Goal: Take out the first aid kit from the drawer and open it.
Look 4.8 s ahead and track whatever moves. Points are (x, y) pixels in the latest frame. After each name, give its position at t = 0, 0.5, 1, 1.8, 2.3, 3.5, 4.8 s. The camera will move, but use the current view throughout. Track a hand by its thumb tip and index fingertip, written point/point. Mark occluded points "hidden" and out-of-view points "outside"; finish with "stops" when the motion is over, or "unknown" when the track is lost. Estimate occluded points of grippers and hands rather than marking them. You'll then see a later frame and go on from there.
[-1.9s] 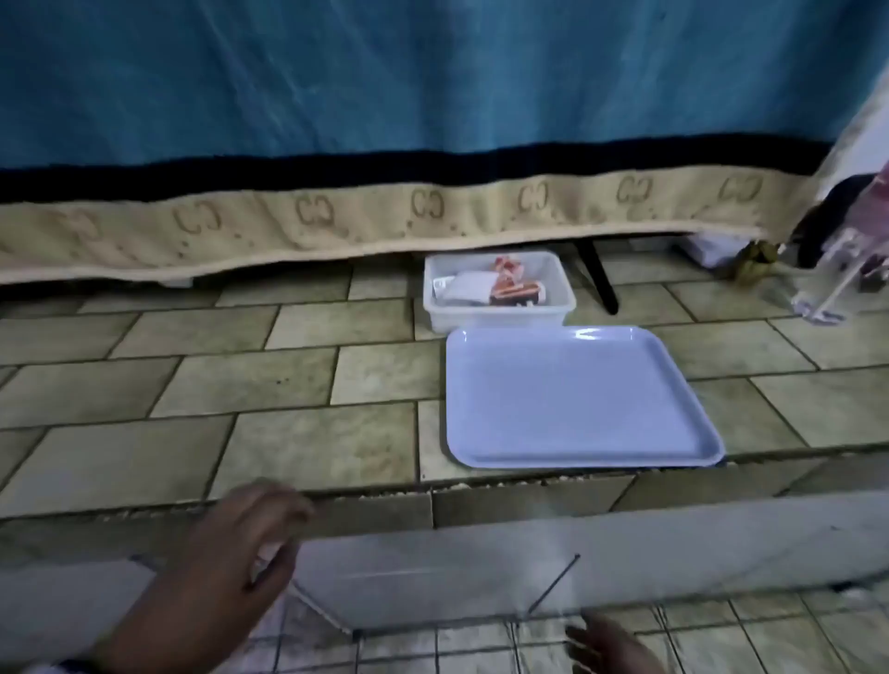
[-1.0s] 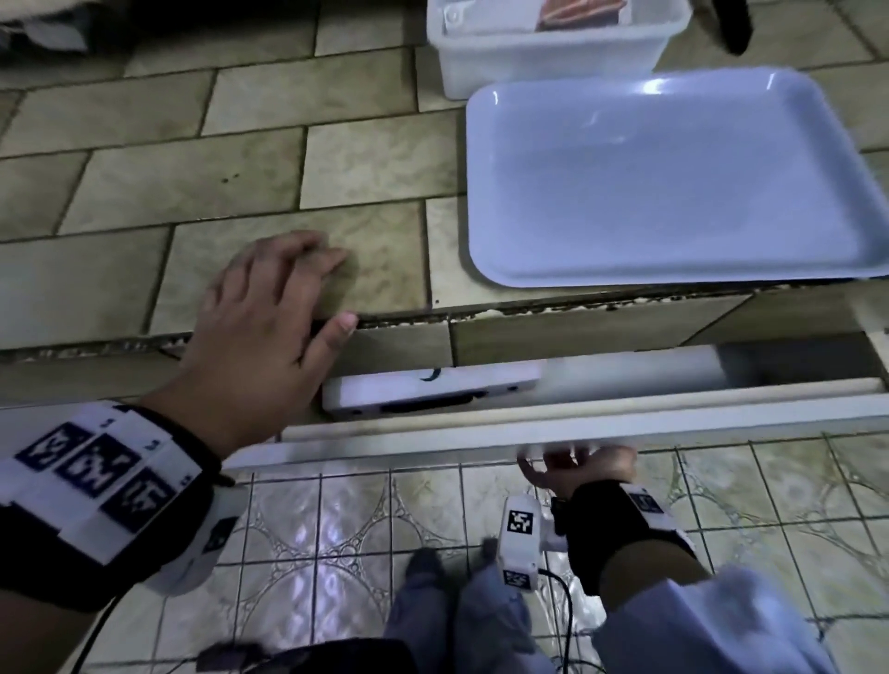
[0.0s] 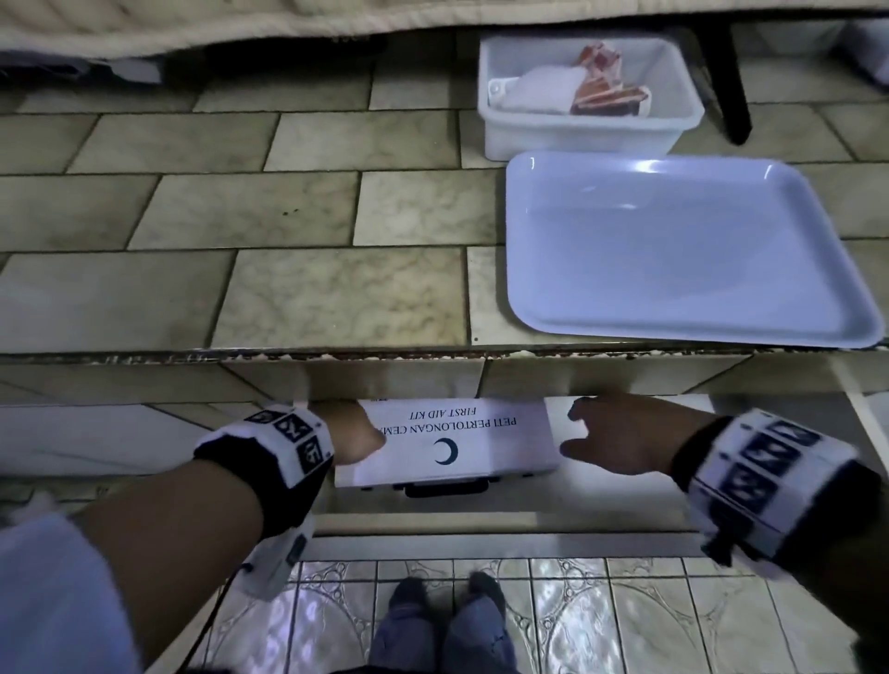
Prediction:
white drawer: (597, 479) (597, 479) (597, 479) (597, 479) (578, 478) hidden hidden
white first aid kit box: (447, 445) (449, 454) (462, 501) (280, 188) (290, 182) (288, 169) (314, 62)
left hand: (384, 431)/(358, 444) (376, 433)/(364, 446) (332, 440)/(317, 481) (91, 165)/(93, 193) (387, 614)/(398, 505) (125, 185)/(161, 222) outside
right hand: (556, 438)/(569, 417) (555, 506)/(539, 453) (575, 544)/(590, 481) (352, 185)/(391, 195) (572, 576)/(578, 533) (425, 156)/(416, 185) outside

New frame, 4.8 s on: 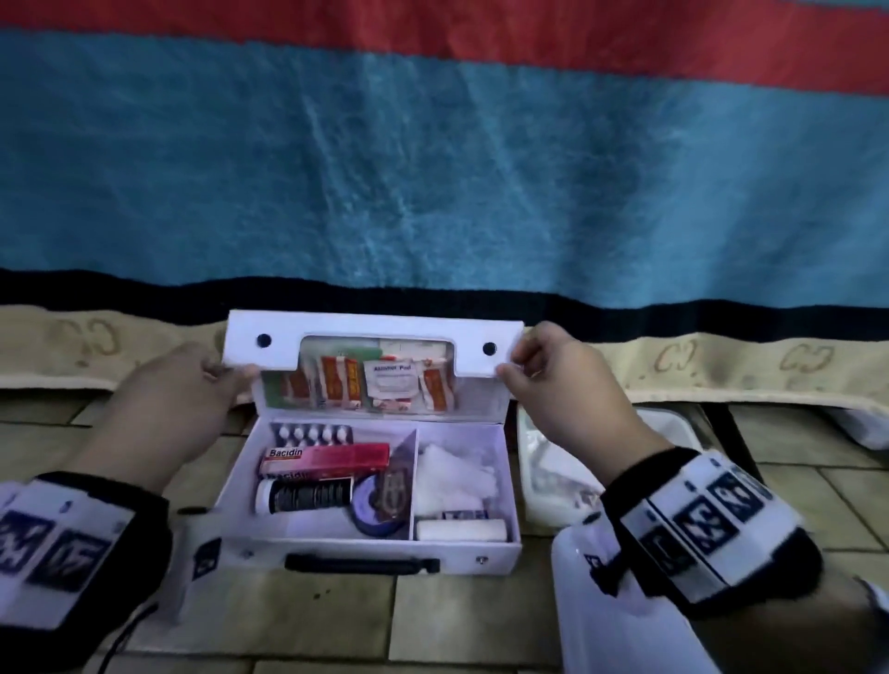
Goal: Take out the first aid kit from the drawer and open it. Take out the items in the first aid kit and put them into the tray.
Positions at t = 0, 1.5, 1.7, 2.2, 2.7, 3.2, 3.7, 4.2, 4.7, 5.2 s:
white first aid kit box: (375, 452) (375, 444) (375, 444) (375, 444) (375, 444) (375, 444) (375, 444) (375, 444) (375, 444) (361, 433)
white plastic tub of supplies: (583, 466) (583, 466) (583, 466) (597, 488) (605, 477) (663, 463) (620, 469) stops
clear plastic lid: (583, 456) (583, 456) (613, 465) (615, 418) (851, 406) (717, 565) (650, 541) hidden hidden hidden
left hand: (250, 362)/(230, 392) (498, 487)/(517, 477) (489, 490)/(509, 472) (512, 561)/(527, 566) (572, 522)/(593, 515) (585, 589)/(624, 562) (578, 507)/(594, 500) (578, 482)/(575, 467) (305, 533)/(284, 544) (284, 535)/(265, 544)
right hand: (499, 365)/(518, 368) (539, 568)/(552, 526) (551, 554)/(559, 533) (615, 405)/(616, 435) outside (811, 527)/(805, 518) (716, 537)/(735, 557) (745, 446)/(736, 459) (452, 473)/(449, 467) (356, 492)/(371, 473)

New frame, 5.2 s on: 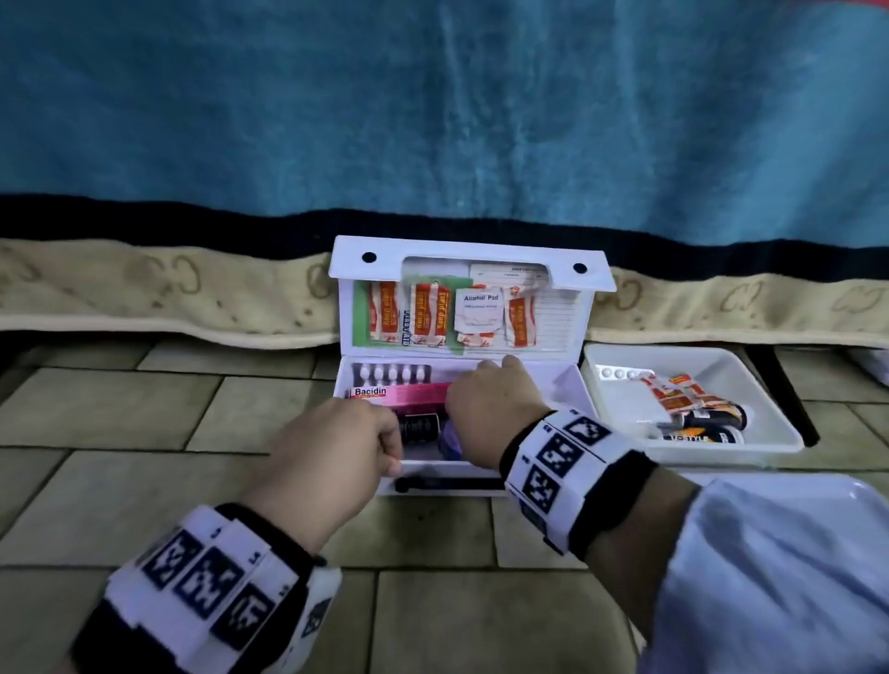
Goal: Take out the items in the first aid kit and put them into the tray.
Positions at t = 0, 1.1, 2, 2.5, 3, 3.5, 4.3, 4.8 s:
purple tape roll: (450, 438) (692, 523) stops
small packet of safety pins: (476, 426) (476, 426) (454, 432) (765, 458) (752, 528) stops
black tube with white cap: (417, 427) (417, 427) (417, 427) (417, 427) (417, 427) (395, 428) (572, 359) (867, 532)
left hand: (397, 459)/(389, 464) (427, 472)/(445, 463) (434, 467)/(440, 462) (434, 465)/(442, 465) (398, 478)/(393, 469) (362, 476)/(372, 464) (433, 453)/(450, 450) (458, 438)/(484, 458)
right hand: (451, 423)/(458, 408) (697, 516)/(685, 487) (451, 423)/(465, 409) (761, 480)/(777, 462) (713, 488)/(713, 478) (434, 428)/(420, 423) (603, 366)/(616, 392) (871, 523)/outside

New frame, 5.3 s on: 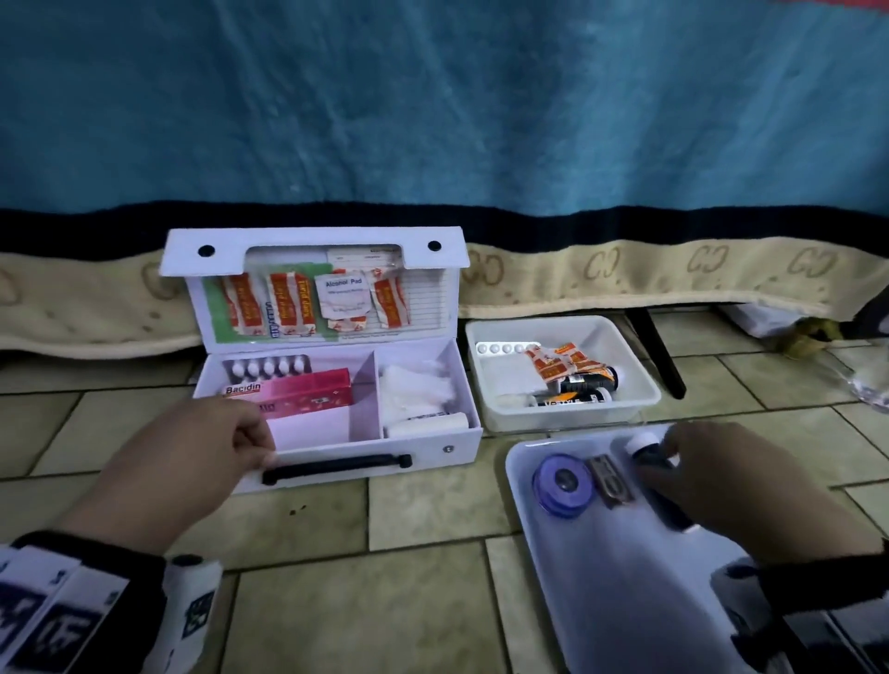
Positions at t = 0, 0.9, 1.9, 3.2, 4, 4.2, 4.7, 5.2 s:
pink Bacidin box: (288, 393) (296, 401) (737, 469) (735, 483) stops
blister pack of oval pills: (268, 367) (268, 367) hidden (268, 410) (379, 381) (512, 382) (601, 563) (594, 559)
left hand: (277, 461)/(271, 468) (272, 455)/(257, 461) (306, 458)/(313, 456) (239, 452)/(245, 450) (231, 452)/(246, 458) (319, 434)/(312, 450) (345, 429)/(336, 447) (344, 431)/(321, 458)
right hand: (631, 453)/(656, 461) (348, 417)/(346, 417) (750, 562)/(736, 553) (229, 451)/(289, 416) (391, 363)/(398, 356) (543, 371)/(550, 374) (631, 560)/(643, 563) (565, 491)/(576, 489)

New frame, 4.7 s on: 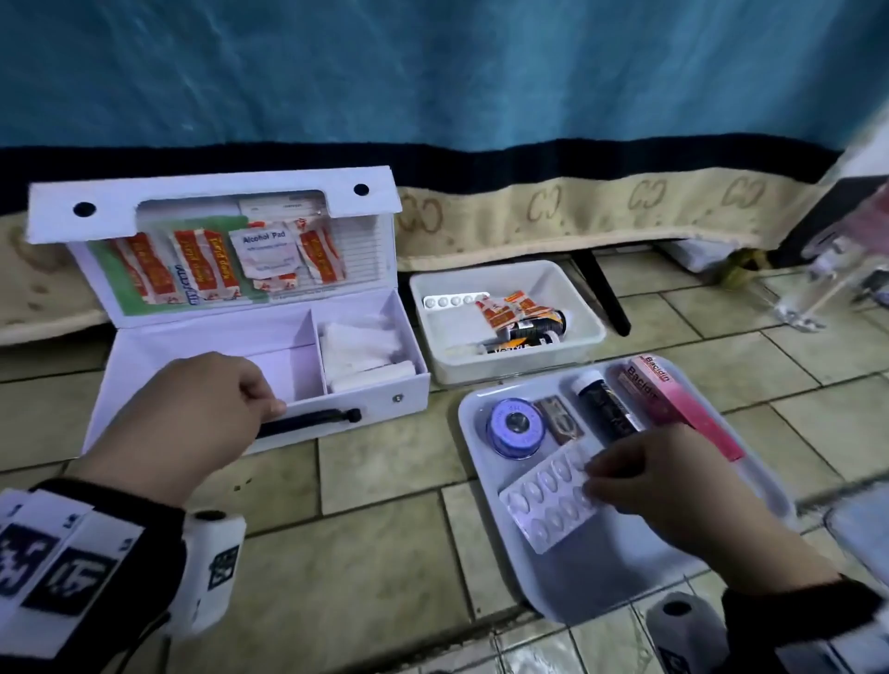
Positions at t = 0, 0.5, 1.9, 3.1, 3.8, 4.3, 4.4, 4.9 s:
plain white bandage roll: (372, 375) (372, 375) (685, 354) hidden (665, 411) stops
bandage roll with blue label: hidden hidden (374, 376) (374, 376) (358, 363) (636, 329) (653, 356) (630, 403)
left hand: (282, 396)/(273, 416) (281, 398)/(258, 429) (280, 402)/(244, 434) stops
right hand: (580, 489)/(590, 490) (513, 432)/(524, 429) (688, 379)/(687, 355) (469, 325)/(470, 336) (377, 371)/(383, 355) (605, 324)/(643, 346) (629, 356)/(667, 375) (625, 382)/(644, 391)

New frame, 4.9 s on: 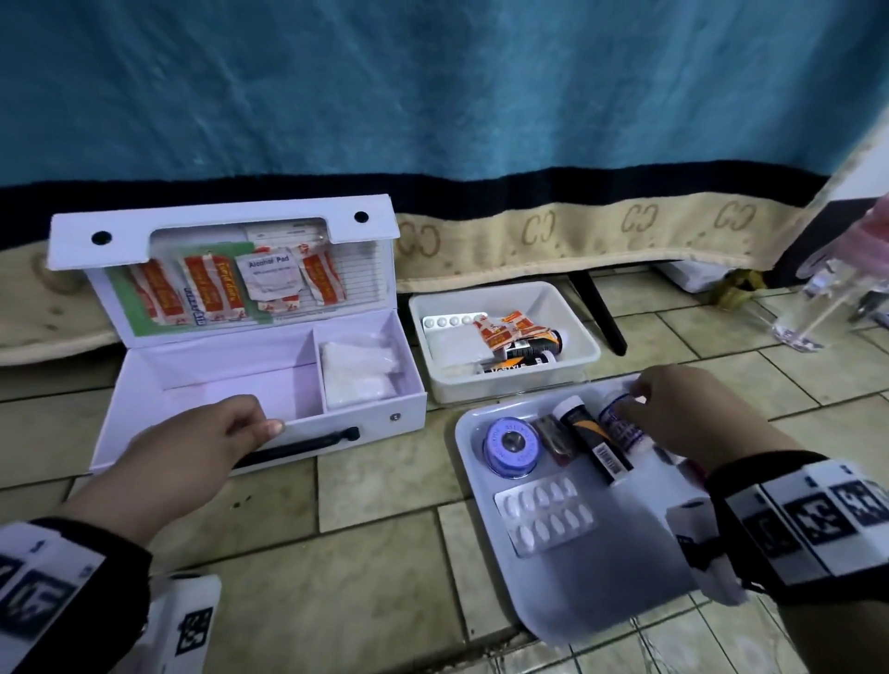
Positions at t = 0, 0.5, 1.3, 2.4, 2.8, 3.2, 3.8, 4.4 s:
clear packet of cotton buds: (358, 360) (345, 357) (563, 411) hidden hidden (563, 567) stops
square white gauze packet: (356, 388) (356, 388) (356, 388) (337, 377) (338, 370) (439, 282) (677, 506) (663, 529)
left hand: (281, 417)/(245, 449) (283, 413)/(247, 443) (283, 418)/(247, 448) (281, 411)/(248, 438) (283, 410)/(246, 440) (286, 410)/(251, 443) (324, 414)/(324, 419) (289, 435)/(270, 444)
right hand: (620, 402)/(639, 411) (361, 375)/(352, 352) (559, 433)/(564, 416) (355, 375)/(355, 367) (356, 367)/(358, 362) (473, 288)/(474, 286) (723, 542)/(706, 522) (622, 470)/(606, 448)

